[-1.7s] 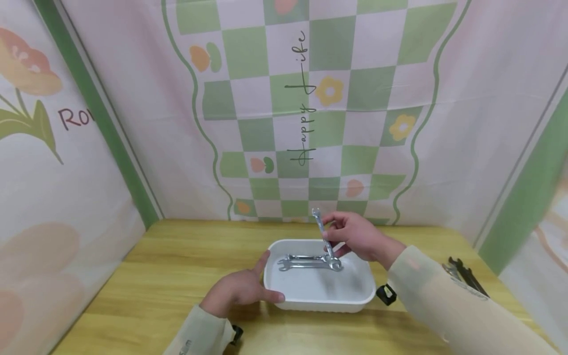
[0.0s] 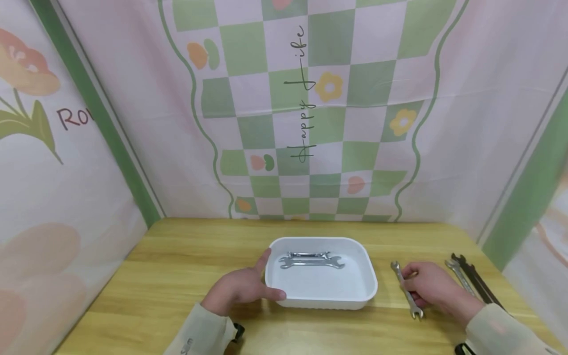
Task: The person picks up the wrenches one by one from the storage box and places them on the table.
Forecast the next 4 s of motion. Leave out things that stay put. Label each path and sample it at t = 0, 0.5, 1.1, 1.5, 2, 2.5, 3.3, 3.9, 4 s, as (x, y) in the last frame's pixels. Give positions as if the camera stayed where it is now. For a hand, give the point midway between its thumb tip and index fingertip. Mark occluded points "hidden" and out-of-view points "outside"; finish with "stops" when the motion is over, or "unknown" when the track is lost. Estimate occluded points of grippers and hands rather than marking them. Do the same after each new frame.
medium silver wrench: (406, 290) (409, 291) (412, 288) (431, 289) (448, 288) (455, 288) stops
right hand: (412, 282) (416, 282) (423, 297) (442, 298) (459, 300) (467, 296) (466, 292) (434, 252) (425, 235)

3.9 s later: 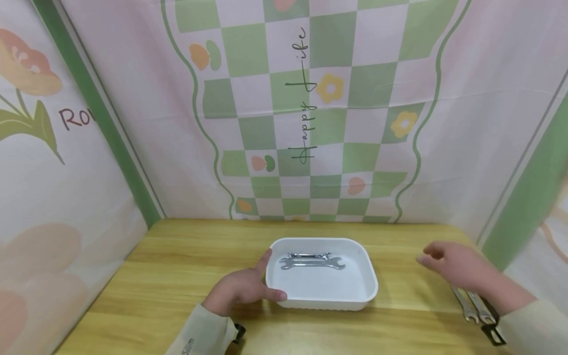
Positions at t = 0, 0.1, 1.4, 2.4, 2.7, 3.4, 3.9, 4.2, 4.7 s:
right hand: (434, 254) (425, 236) (318, 250) (316, 272) (318, 272) (314, 274) (316, 275) (316, 274) (317, 259)

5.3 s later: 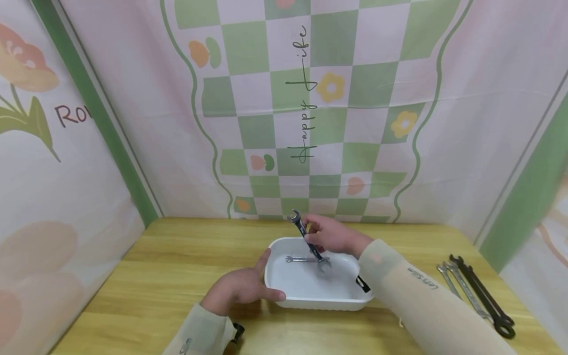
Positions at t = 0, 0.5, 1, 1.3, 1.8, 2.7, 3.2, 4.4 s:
large silver wrench: (310, 241) (311, 238) (318, 239) (335, 234) (384, 228) (411, 290) (413, 294) hidden
right hand: (315, 236) (316, 230) (324, 229) (342, 224) (391, 221) (416, 277) (418, 287) unknown

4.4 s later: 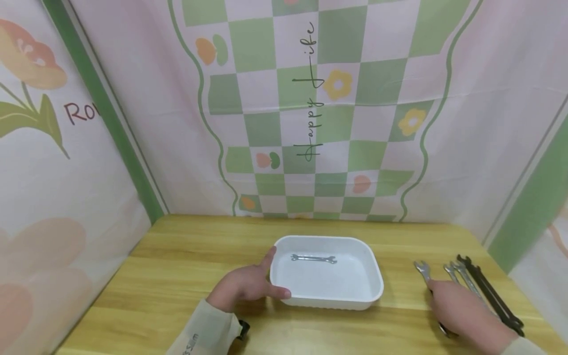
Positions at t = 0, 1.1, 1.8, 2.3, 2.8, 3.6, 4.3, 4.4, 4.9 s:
large silver wrench: hidden (453, 295) (451, 294) (452, 294) (444, 285) stops

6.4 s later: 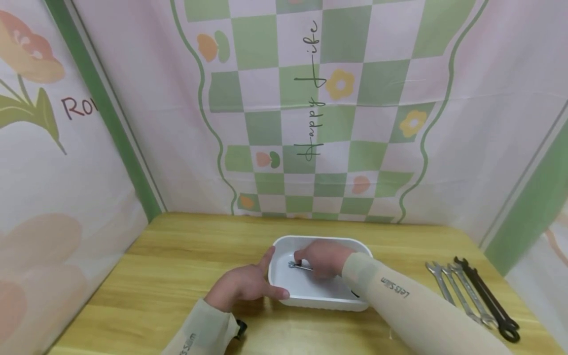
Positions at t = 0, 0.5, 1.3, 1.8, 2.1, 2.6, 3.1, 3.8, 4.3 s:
small silver wrench: (310, 269) (310, 265) (307, 246) (305, 246) (308, 245) (317, 239) (346, 219) (396, 255) (405, 289)
right hand: (317, 270) (317, 269) (311, 242) (311, 240) (315, 240) (324, 233) (356, 213) (405, 249) (413, 278)

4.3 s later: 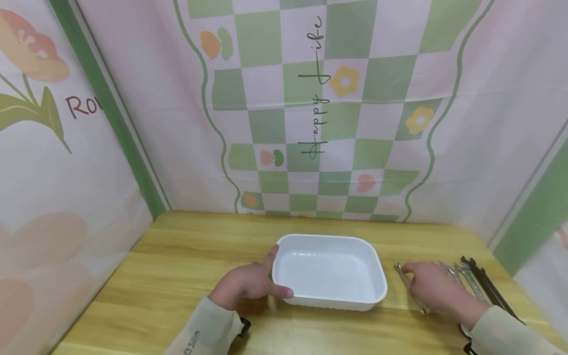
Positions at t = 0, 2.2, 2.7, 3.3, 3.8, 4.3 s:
small silver wrench: (411, 288) hidden hidden (446, 297) stops

